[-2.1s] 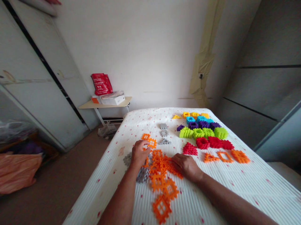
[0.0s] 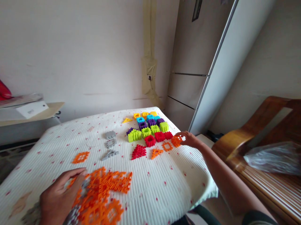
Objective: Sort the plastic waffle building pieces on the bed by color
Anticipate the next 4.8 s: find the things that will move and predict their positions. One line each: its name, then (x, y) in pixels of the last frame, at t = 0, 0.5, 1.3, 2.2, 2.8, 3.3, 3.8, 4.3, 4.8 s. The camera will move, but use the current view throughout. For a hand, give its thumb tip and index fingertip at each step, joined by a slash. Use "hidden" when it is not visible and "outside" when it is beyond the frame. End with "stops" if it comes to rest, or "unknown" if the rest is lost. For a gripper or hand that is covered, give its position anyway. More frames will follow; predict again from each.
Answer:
orange window-grid square piece: (81, 157) (81, 157) (81, 157) (72, 157) (100, 161) (103, 166) (153, 142) (177, 139) (174, 142)
left hand: (83, 173)/(83, 172) (83, 173)/(83, 172) (67, 179)/(73, 170) (72, 160)/(75, 165) (97, 170)/(98, 170) (99, 175)/(100, 175) (92, 174)/(93, 170) (90, 173)/(91, 169) (89, 173)/(92, 170)
right hand: (182, 143)/(176, 137) (180, 144)/(175, 139) (122, 187)/(123, 188) (117, 191)/(118, 193) (107, 173)/(103, 156) (105, 176)/(102, 159) (157, 147)/(152, 139) (180, 142)/(175, 138) (178, 142)/(175, 138)

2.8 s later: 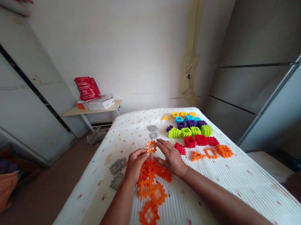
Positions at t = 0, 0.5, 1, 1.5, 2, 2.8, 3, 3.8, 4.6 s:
orange window-grid square piece: (151, 147) (154, 152) (200, 143) (229, 147) (225, 150) stops
orange open square frame piece: hidden hidden hidden hidden hidden (146, 158) (145, 157) (143, 153) (142, 147)
left hand: (149, 153)/(149, 154) (150, 158)/(149, 158) (146, 155)/(145, 152) (144, 154)/(143, 151) (144, 154)/(145, 152) (143, 160)/(144, 157) (141, 159)/(143, 157) (140, 153)/(138, 155) (139, 152)/(138, 153)
right hand: (156, 159)/(154, 144) (154, 160)/(153, 146) (201, 149)/(196, 140) (231, 152)/(223, 145) (228, 151)/(223, 146) (162, 172)/(164, 174) stops

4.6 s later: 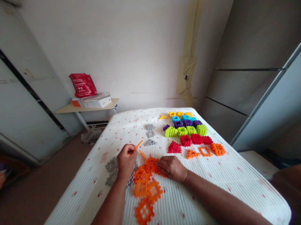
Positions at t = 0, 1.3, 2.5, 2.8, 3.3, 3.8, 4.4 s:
orange open square frame piece: (139, 145) (152, 154) (207, 151) stops
left hand: (136, 150)/(134, 151) (151, 158)/(147, 161) (146, 156)/(146, 156) (147, 157)/(148, 157) (151, 165)/(154, 159) (146, 160)/(152, 155) (148, 156)/(148, 148)
right hand: (159, 167)/(160, 169) (154, 164)/(151, 151) (213, 154)/(201, 147) (212, 154)/(200, 148) (188, 159)/(186, 161) (165, 161)/(162, 161) (153, 160)/(150, 160)

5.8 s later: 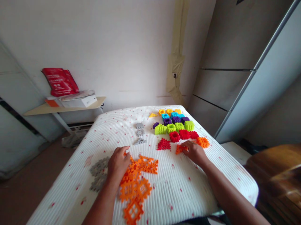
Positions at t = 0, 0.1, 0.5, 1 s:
orange waffle frame piece: (126, 154) (127, 154) (131, 153) (139, 148)
right hand: (186, 150)/(181, 147) (185, 150)/(181, 147) (184, 149)/(180, 146) (165, 151)/(162, 150)

